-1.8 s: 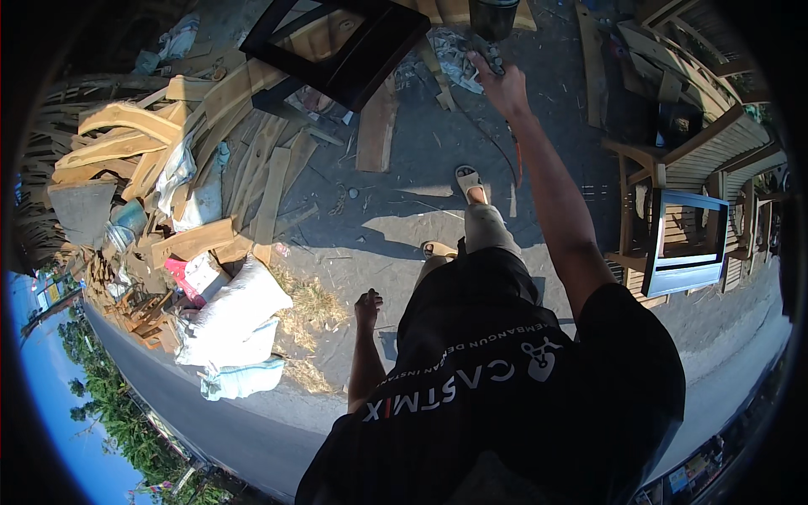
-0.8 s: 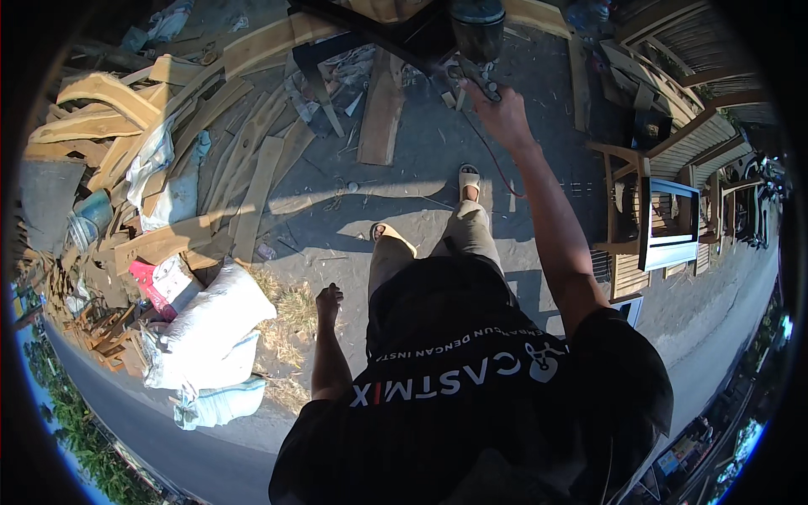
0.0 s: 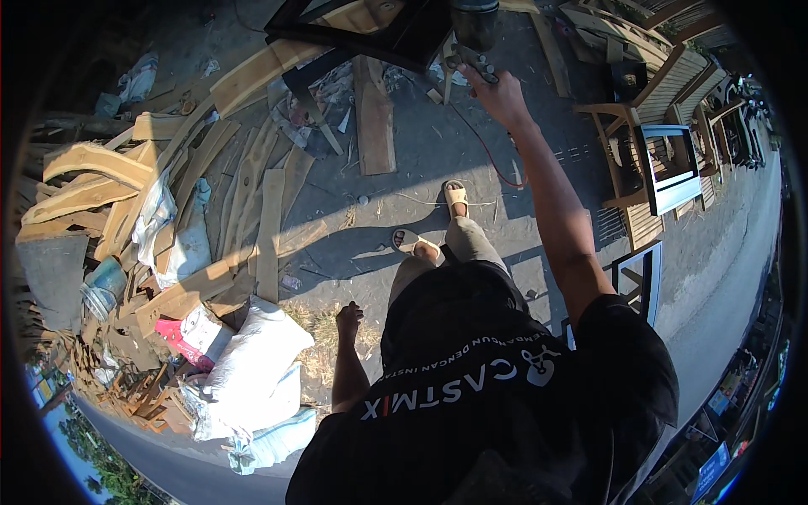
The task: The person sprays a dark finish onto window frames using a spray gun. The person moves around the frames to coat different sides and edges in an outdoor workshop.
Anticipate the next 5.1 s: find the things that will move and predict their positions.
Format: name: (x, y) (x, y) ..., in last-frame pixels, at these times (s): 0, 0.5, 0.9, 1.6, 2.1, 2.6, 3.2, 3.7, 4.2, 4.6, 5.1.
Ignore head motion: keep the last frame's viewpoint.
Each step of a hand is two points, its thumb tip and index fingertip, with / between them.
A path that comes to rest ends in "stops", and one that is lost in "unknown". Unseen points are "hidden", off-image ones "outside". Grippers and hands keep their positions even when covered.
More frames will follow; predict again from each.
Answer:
spray gun with metal paint cup and red hose: (472, 45) (478, 79) (496, 69) (485, 84) (529, 36) (531, 22) (566, 83) (618, 33) outside outside outside
left hand: (353, 301)/(359, 306) (344, 288)/(350, 294) (331, 291)/(336, 299) (344, 276)/(347, 284) (361, 268)/(364, 277) (374, 251)/(376, 261) (419, 221)/(420, 232) (481, 123)/(476, 133) (499, 105)/(498, 105) (549, 100)/(545, 108) outside/(561, 1)
right hand: (463, 69)/(478, 85) (472, 102)/(482, 125) (484, 91)/(487, 101) (482, 111)/(482, 116) (521, 47)/(516, 63) (524, 35)/(518, 49) (562, 100)/(558, 105) (607, 46)/(601, 53) (583, 9)/(581, 16) outside outside

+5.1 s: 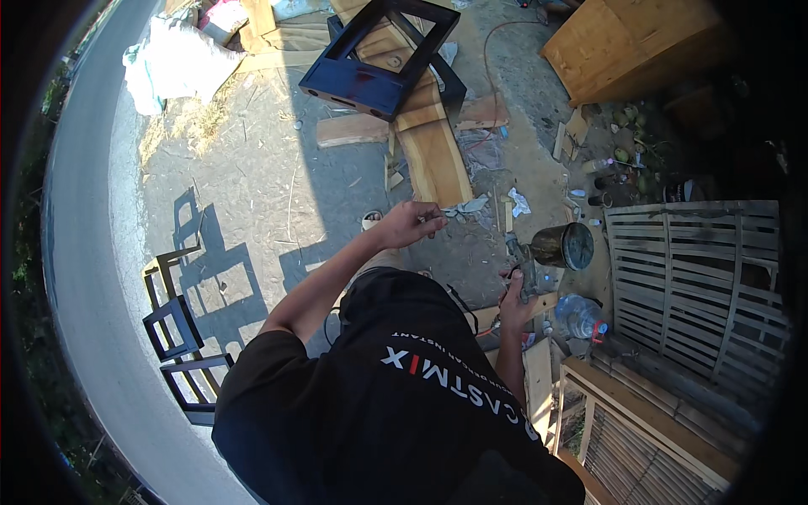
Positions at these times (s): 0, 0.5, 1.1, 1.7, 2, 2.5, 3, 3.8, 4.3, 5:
spray gun with metal paint cup and red hose: (540, 250) (537, 251) (544, 256) (479, 262) (449, 247) (319, 194) (353, 175) (313, 161) (270, 127) (289, 31)
left hand: (442, 225)/(436, 228) (509, 493)/(521, 473) (530, 275)/(546, 235) (487, 287)/(492, 221) (438, 271)/(448, 201) (270, 226)/(274, 210) (248, 270)/(252, 243) (202, 188)/(211, 178) (209, 174)/(223, 151) (200, 141)/(219, 128)
right hand: (516, 271)/(511, 272) (512, 274)/(503, 275) (507, 280)/(511, 274) (442, 291)/(446, 285) (417, 277)/(418, 274) (295, 223)/(305, 222) (317, 179)/(320, 189) (292, 157)/(300, 165) (249, 128)/(251, 137) (275, 34)/(280, 47)

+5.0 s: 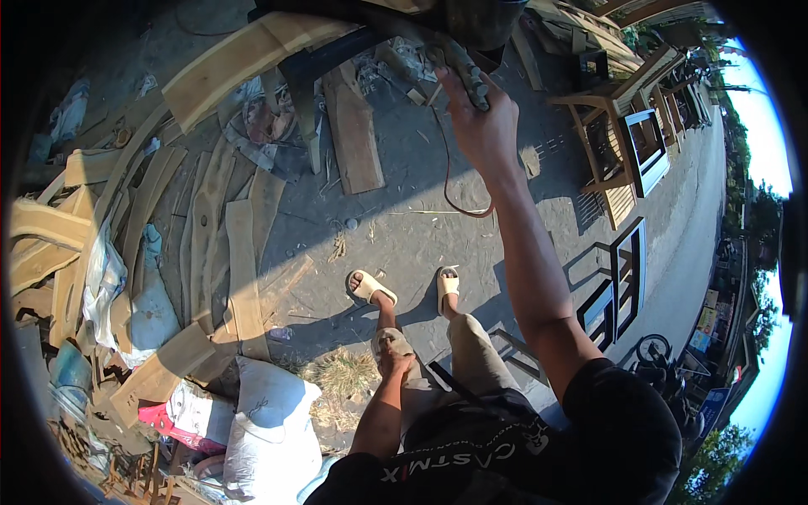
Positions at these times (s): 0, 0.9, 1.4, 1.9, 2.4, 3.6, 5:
spray gun with metal paint cup and red hose: (465, 40) (599, 43) (570, 39) outside (567, 12) outside outside
left hand: (413, 355)/(384, 336) (338, 370)/(334, 368) (332, 344)/(329, 343) (380, 341)/(377, 341) (380, 318)/(377, 318) (362, 313)/(358, 314) (316, 308)/(316, 310)
right hand: (449, 77)/(459, 83) (579, 56)/(573, 80) (561, 59)/(557, 89) (566, 16)/(565, 44) (574, 40)/(567, 58) outside outside

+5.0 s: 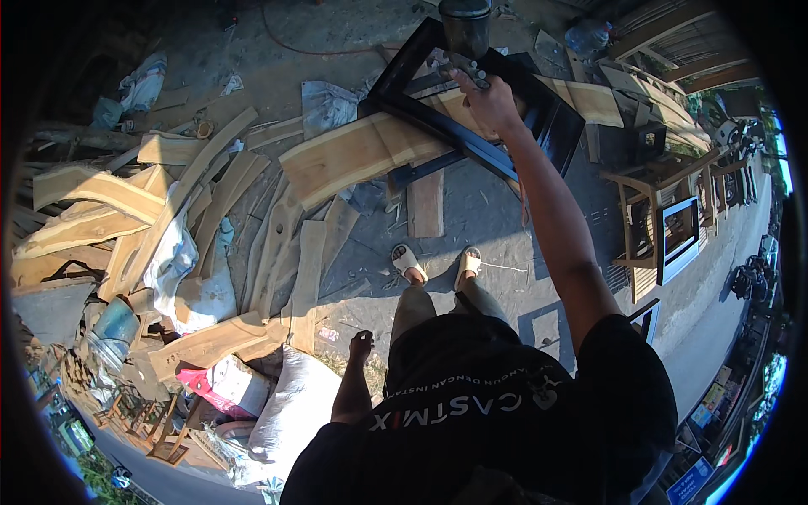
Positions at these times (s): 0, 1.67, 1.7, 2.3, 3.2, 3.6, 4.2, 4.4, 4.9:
spray gun with metal paint cup and red hose: (463, 48) (493, 22) (527, 31) (636, 210) (627, 290) (650, 257) (661, 184) (661, 170) (660, 163)
left hand: (372, 332)/(371, 333) (365, 336)/(364, 336) (365, 333)/(364, 333) (354, 302)/(352, 299) (459, 278)/(453, 279) (505, 272)/(495, 280) (559, 245)/(552, 257) (563, 285)/(560, 294) (608, 257)/(597, 257)
right hand: (452, 74)/(463, 89) (471, 35)/(479, 48) (490, 44)/(496, 52) (615, 214)/(597, 222) (616, 308)/(604, 309) (642, 277)/(635, 275) (661, 210)/(657, 207) (662, 197)/(658, 193) (663, 186)/(659, 183)

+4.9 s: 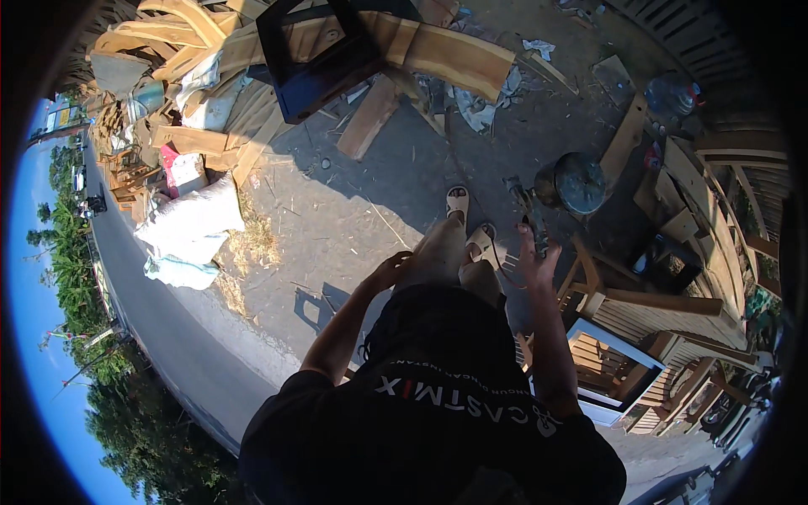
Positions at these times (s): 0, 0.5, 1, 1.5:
spray gun with metal paint cup and red hose: (548, 192) (605, 110) (606, 66) (619, 36)
left hand: (412, 261)/(413, 257) (496, 211)/(491, 198) (534, 202)/(533, 194) (583, 155)/(568, 158)
right hand: (524, 226)/(526, 221) (581, 140)/(580, 142) (609, 93)/(607, 93) (626, 65)/(622, 62)

